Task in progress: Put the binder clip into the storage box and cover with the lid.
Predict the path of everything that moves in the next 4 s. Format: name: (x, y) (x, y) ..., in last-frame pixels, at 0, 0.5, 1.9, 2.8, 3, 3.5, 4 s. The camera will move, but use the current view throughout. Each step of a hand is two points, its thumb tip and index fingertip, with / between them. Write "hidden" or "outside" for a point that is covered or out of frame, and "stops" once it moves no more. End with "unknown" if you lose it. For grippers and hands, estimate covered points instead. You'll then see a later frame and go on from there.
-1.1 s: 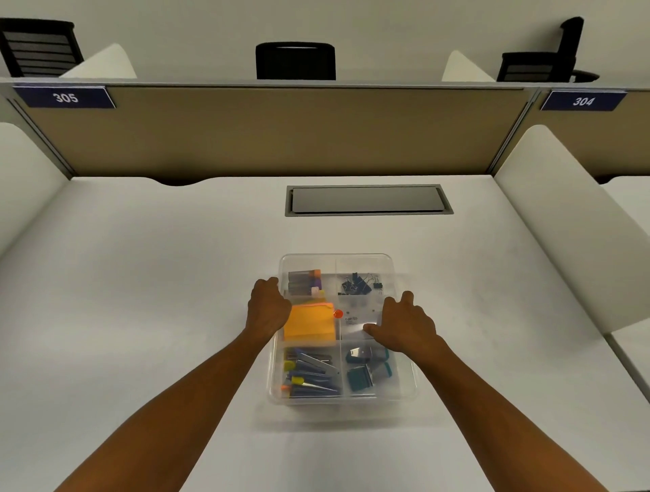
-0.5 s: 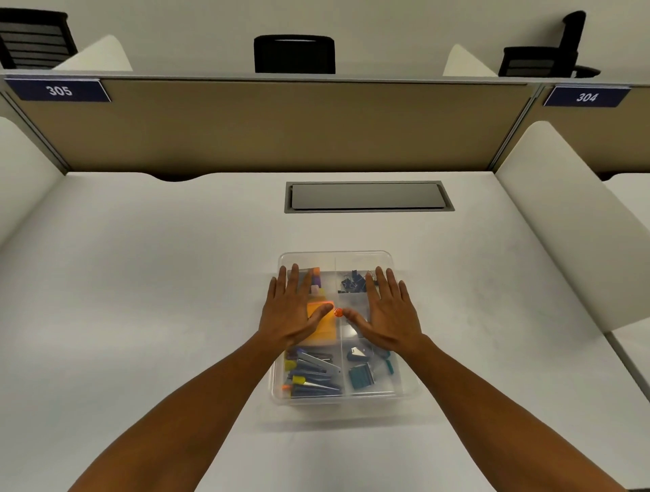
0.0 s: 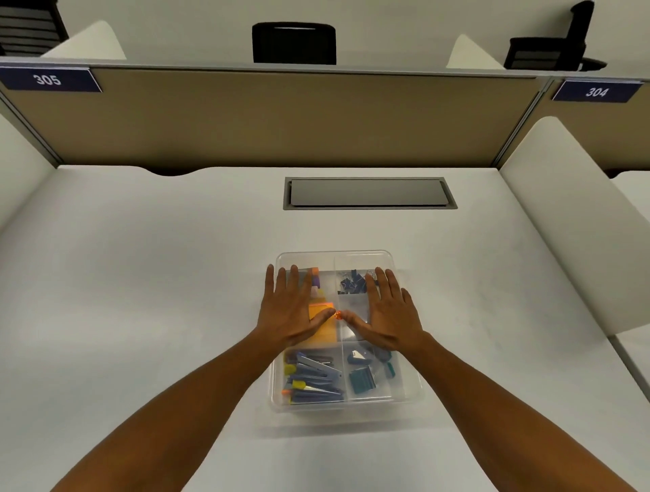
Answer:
left hand: (331, 308)/(309, 272) (329, 286)/(307, 248) (326, 358)/(292, 311) (329, 292)/(307, 254) (329, 289)/(308, 253) (328, 293)/(307, 257) (317, 284)/(293, 251)
right hand: (345, 311)/(368, 271) (342, 277)/(360, 244) (363, 349)/(397, 303) (349, 298)/(371, 259) (348, 299)/(369, 260) (345, 301)/(367, 262) (344, 294)/(365, 253)

